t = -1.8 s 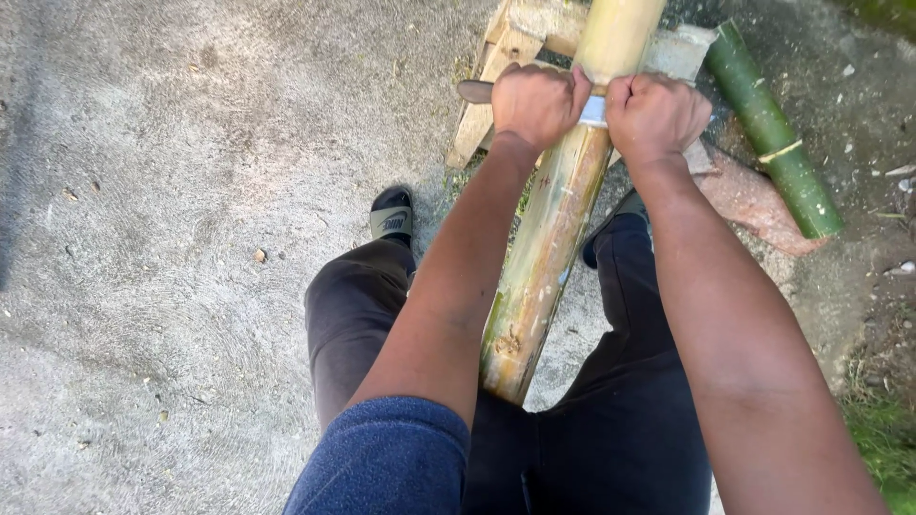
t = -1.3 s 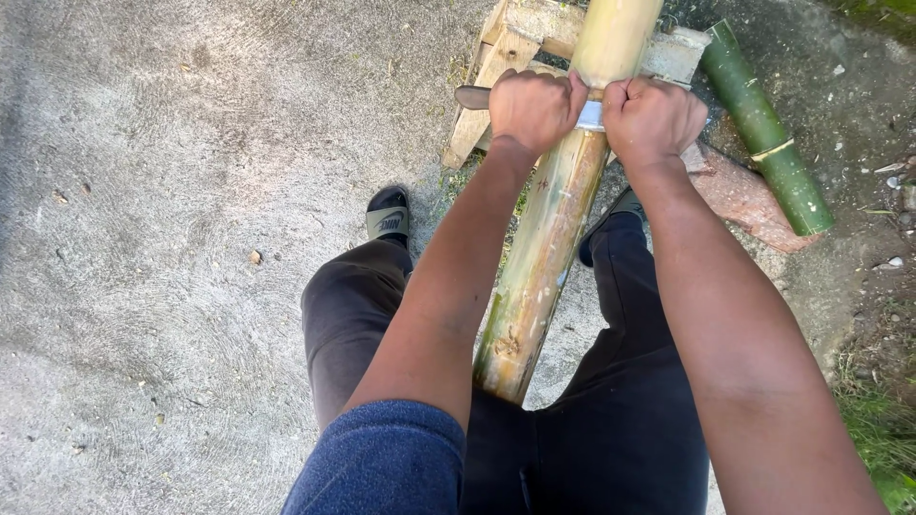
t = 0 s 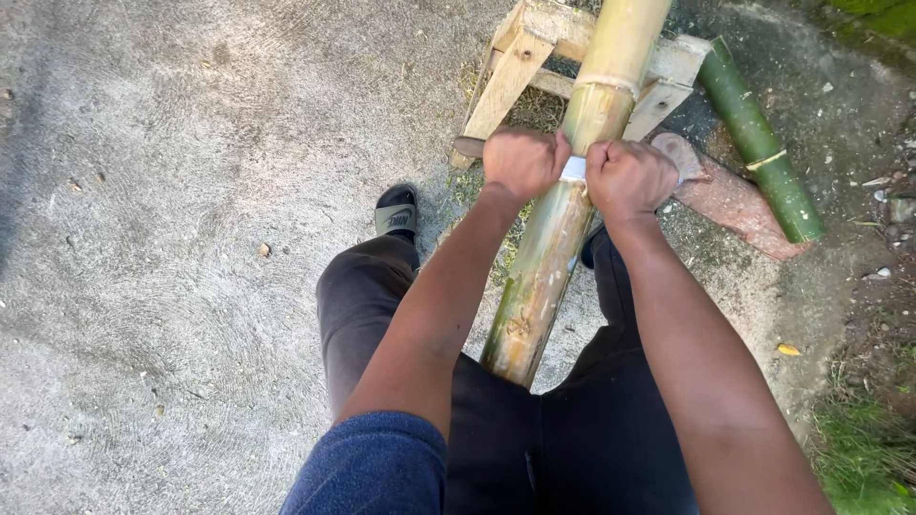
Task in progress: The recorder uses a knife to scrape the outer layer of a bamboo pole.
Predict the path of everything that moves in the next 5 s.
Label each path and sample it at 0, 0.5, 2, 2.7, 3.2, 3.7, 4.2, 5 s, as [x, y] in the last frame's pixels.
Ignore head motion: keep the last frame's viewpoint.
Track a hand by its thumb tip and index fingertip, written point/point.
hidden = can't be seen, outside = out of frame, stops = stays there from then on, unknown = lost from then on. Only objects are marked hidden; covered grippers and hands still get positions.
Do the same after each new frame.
knife with wooden handle: [574, 169] [541, 267] [582, 164] [563, 239] [556, 231] [576, 185] [562, 238] [575, 191]
left hand: [565, 133]/[542, 163] [531, 231]/[506, 262] [577, 126]/[549, 163] [556, 206]/[533, 236] [547, 201]/[523, 234] [565, 148]/[547, 177] [555, 204]/[530, 236] [563, 157]/[544, 191]
right hand: [606, 138]/[608, 159] [572, 238]/[575, 263] [609, 131]/[611, 162] [589, 211]/[595, 233] [584, 204]/[589, 234] [602, 152]/[610, 182] [591, 208]/[596, 233] [600, 157]/[609, 186]

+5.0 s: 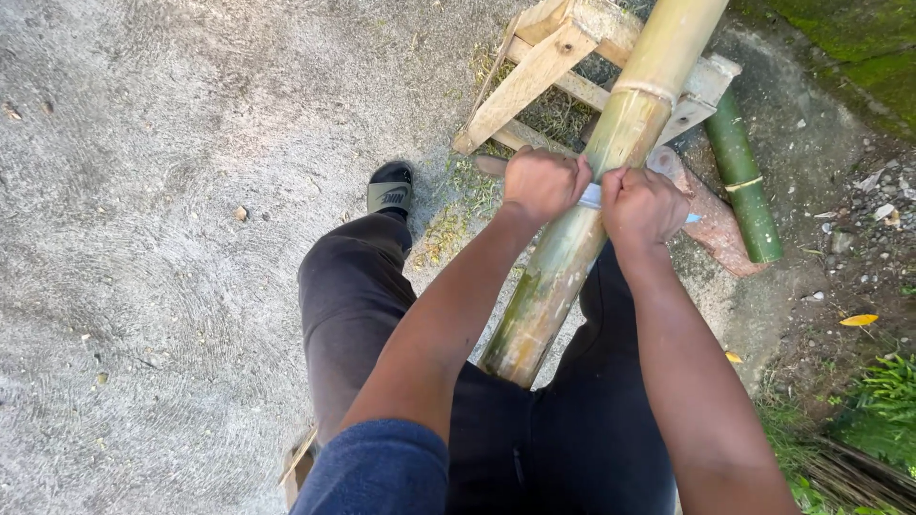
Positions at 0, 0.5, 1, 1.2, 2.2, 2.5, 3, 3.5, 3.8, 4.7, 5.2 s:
knife with wooden handle: [590, 196] [576, 221] [561, 256] [566, 225] [554, 256] [545, 273] [617, 122] [534, 264] [599, 168] [623, 118] [626, 110]
left hand: [586, 161]/[559, 191] [574, 186]/[543, 214] [558, 221]/[529, 250] [560, 194]/[534, 224] [548, 221]/[526, 249] [543, 237]/[519, 265] [610, 88]/[577, 128] [529, 227]/[509, 255] [594, 132]/[562, 162] [632, 78]/[599, 101] [637, 69]/[601, 96]
right hand: [621, 167]/[622, 196] [607, 199]/[609, 220] [595, 230]/[594, 255] [596, 202]/[598, 227] [587, 229]/[590, 251] [575, 245]/[581, 268] [653, 86]/[650, 118] [564, 236]/[569, 252] [628, 143]/[636, 164] [653, 101]/[647, 120] [661, 94]/[651, 118]

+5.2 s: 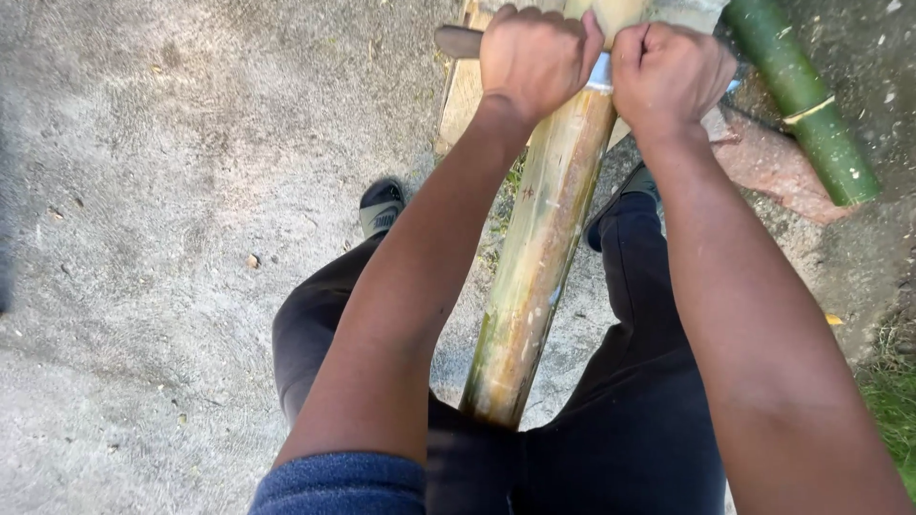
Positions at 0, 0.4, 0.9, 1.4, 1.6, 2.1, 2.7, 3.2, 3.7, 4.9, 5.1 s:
knife with wooden handle: [600, 69] [595, 73] [595, 77] [578, 121] [572, 128] [561, 158] [521, 306] [565, 111] [560, 129] [546, 212] [555, 181]
left hand: [592, 16]/[560, 64] [591, 20]/[557, 61] [589, 22]/[555, 71] [575, 70]/[540, 115] [564, 83]/[531, 132] [552, 113]/[526, 152] [513, 271]/[487, 300] [559, 63]/[524, 113] [554, 85]/[524, 123] [533, 173]/[506, 210] [544, 140]/[514, 182]
right hand: [645, 32]/[642, 66] [639, 42]/[634, 60] [639, 44]/[632, 65] [614, 88]/[612, 119] [604, 91]/[606, 125] [592, 121]/[597, 149] [549, 276]/[554, 302] [600, 65]/[598, 104] [595, 88]/[598, 117] [579, 175]/[583, 203] [590, 145]/[595, 174]

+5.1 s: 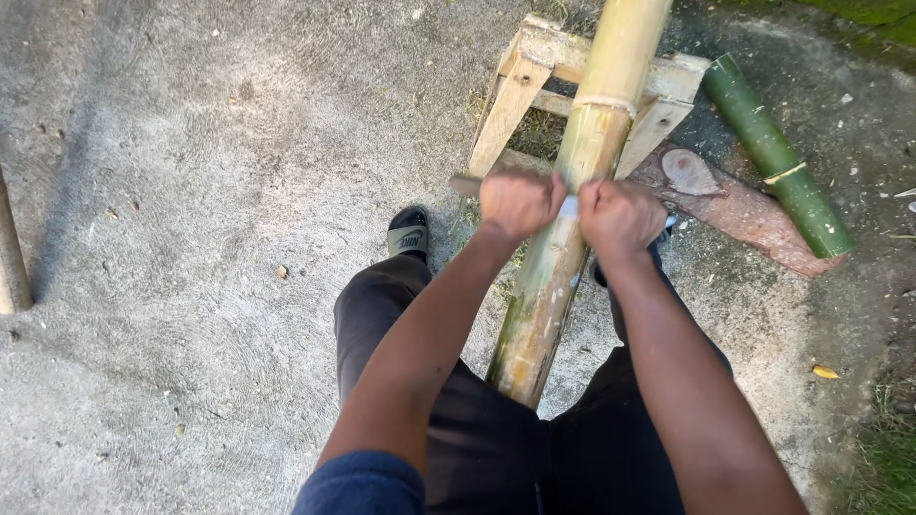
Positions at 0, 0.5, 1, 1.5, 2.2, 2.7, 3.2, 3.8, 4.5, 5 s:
knife with wooden handle: [568, 206] [572, 193] [561, 254] [586, 164] [563, 259] [579, 192] [561, 283] [574, 224] [594, 231] [615, 145]
left hand: [560, 171]/[534, 205] [564, 155]/[542, 184] [553, 219]/[531, 249] [581, 123]/[557, 155] [556, 225]/[533, 255] [569, 158]/[548, 186] [549, 253]/[534, 277] [563, 185]/[544, 209] [585, 199]/[557, 226] [612, 108]/[586, 132]
right hand: [598, 179]/[601, 204] [601, 164]/[602, 181] [587, 228]/[589, 245] [619, 138]/[616, 158] [591, 231]/[595, 256] [608, 163]/[613, 188] [587, 255]/[594, 271] [605, 192]/[608, 217] [626, 199]/[626, 227] [653, 113]/[655, 143]

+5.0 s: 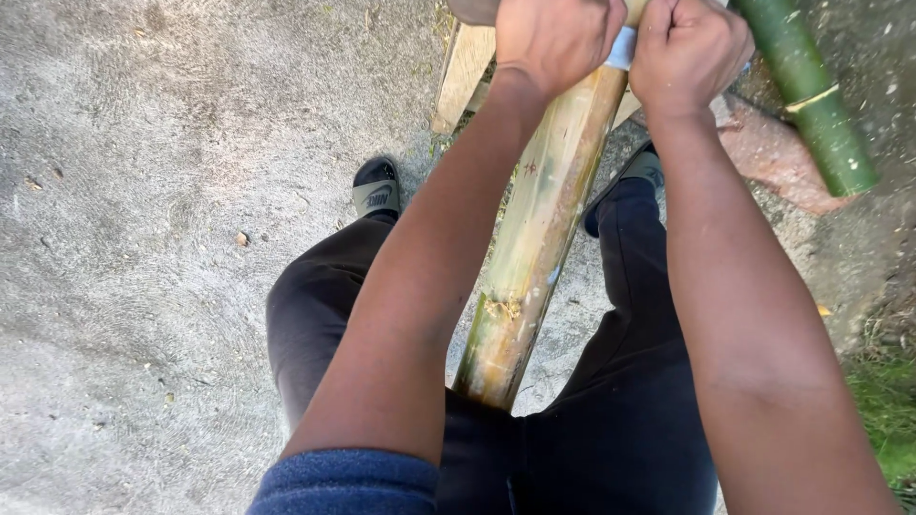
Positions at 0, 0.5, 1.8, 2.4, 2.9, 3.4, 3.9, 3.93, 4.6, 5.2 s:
knife with wooden handle: [620, 47] [612, 44] [611, 30] [597, 57] [585, 88] [574, 124] [551, 173] [549, 178] [541, 225] [577, 95]
right hand: outside/[671, 43] outside/[664, 45] outside/[659, 18] [638, 27]/[625, 58] [628, 53]/[619, 91] [618, 86]/[610, 121] [588, 141]/[588, 169] [585, 146]/[587, 173] [577, 196]/[579, 224] [615, 68]/[613, 95]

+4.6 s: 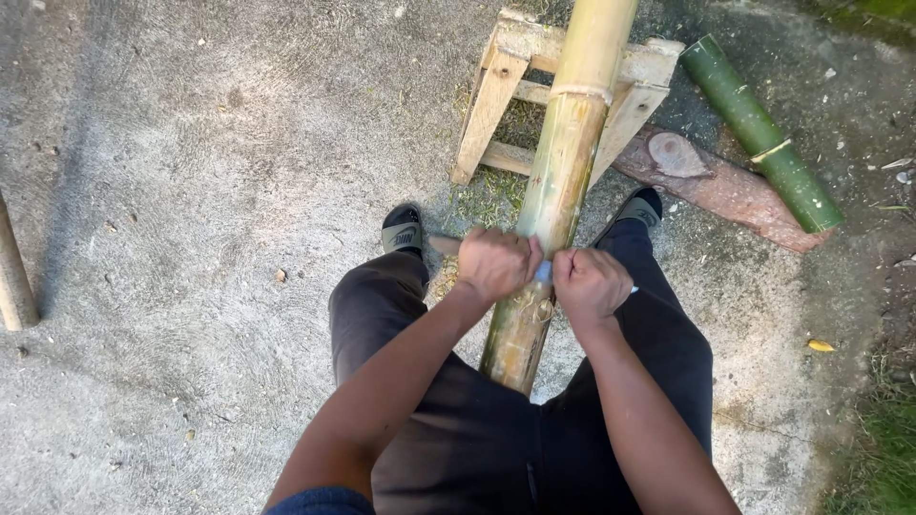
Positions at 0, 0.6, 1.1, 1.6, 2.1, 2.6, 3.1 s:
knife with wooden handle: [541, 270] [567, 165] [541, 268] [556, 177] [549, 237] [553, 225] [549, 240]
left hand: [538, 236]/[513, 260] [561, 130]/[535, 161] [538, 231]/[509, 258] [550, 151]/[526, 182] [540, 207]/[515, 239] [541, 199]/[520, 229] [538, 207]/[517, 235]
right hand: [571, 245]/[574, 269] [597, 144]/[597, 165] [571, 236]/[573, 261] [586, 158]/[587, 182] [576, 212]/[579, 237] [577, 204]/[580, 227] [573, 213]/[578, 234]

